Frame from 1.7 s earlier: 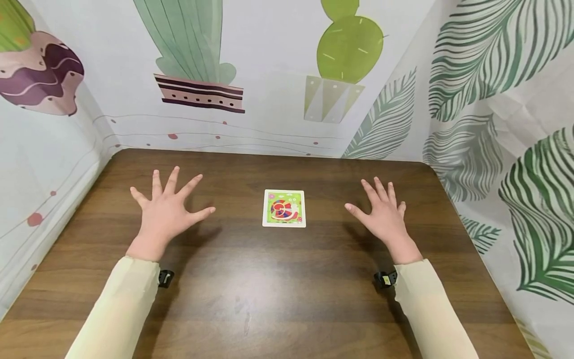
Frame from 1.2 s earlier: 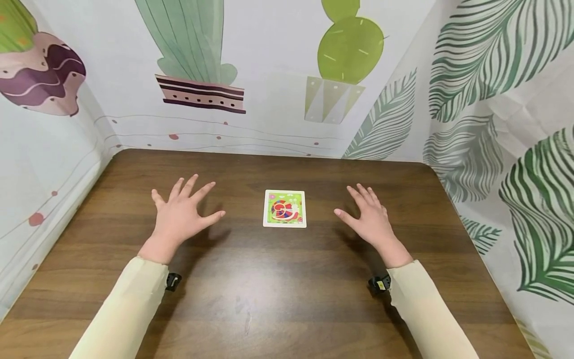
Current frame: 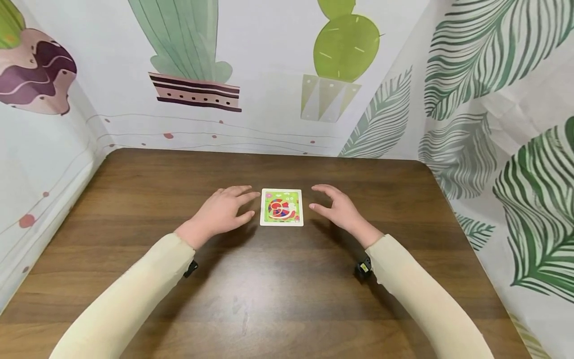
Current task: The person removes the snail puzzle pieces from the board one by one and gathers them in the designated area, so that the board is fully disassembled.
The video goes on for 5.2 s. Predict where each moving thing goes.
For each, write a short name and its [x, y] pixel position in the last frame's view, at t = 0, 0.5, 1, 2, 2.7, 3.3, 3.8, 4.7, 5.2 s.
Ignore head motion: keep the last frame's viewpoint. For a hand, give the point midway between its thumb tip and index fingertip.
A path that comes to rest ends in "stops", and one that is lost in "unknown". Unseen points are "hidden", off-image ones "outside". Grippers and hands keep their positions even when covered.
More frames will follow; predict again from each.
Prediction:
left hand: [256, 204] [268, 212] [281, 221] stops
right hand: [313, 197] [305, 195] [303, 197] [297, 198] [298, 196] [299, 192] stops

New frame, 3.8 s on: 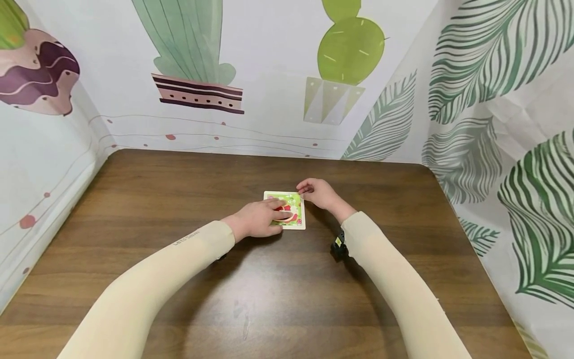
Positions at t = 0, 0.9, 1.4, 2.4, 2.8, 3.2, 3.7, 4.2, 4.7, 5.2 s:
green corner puzzle piece: [296, 199] [296, 199] [295, 199] [295, 195] [300, 190] [308, 190] [319, 190] [335, 193] [348, 195] [351, 196]
right hand: [300, 193] [299, 195] [297, 194] [297, 191] [302, 186] [311, 184] [322, 184] [337, 188] [350, 189] [353, 192]

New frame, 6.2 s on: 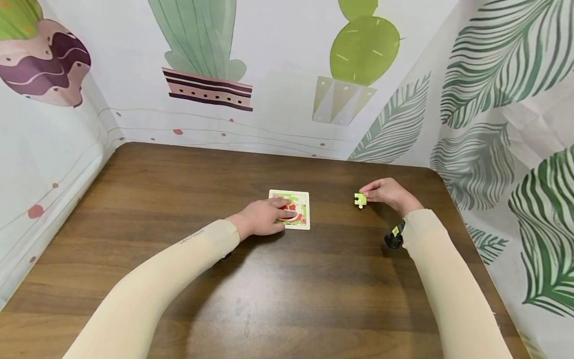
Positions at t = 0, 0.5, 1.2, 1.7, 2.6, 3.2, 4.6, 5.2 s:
right hand: [365, 195] [365, 196] [366, 197] [366, 197] [366, 198] [366, 197] [328, 185] [304, 191]

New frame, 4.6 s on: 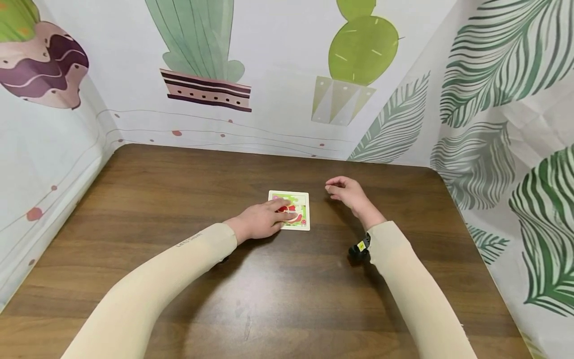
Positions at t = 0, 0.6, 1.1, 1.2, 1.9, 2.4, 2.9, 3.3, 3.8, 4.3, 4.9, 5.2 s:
right hand: [328, 186] [303, 192] [297, 194] stops

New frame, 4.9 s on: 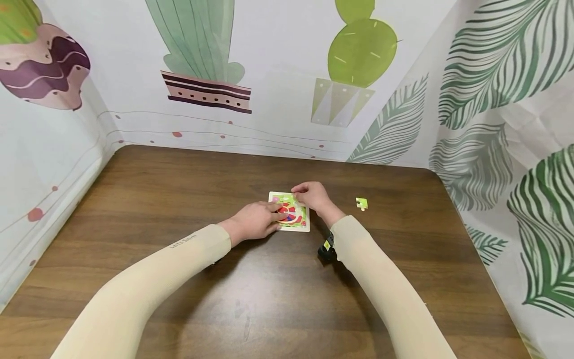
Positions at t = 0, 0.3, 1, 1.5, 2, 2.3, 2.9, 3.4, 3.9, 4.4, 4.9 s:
green and red edge puzzle piece: [290, 200] [290, 200] [289, 200] [289, 199] [289, 199] [290, 198] [294, 198] [303, 196] [317, 197] [325, 196] [331, 196]
right hand: [294, 194] [294, 195] [294, 196] [294, 196] [295, 196] [295, 195] [298, 195] [307, 194] [321, 193] [330, 192] [336, 191]

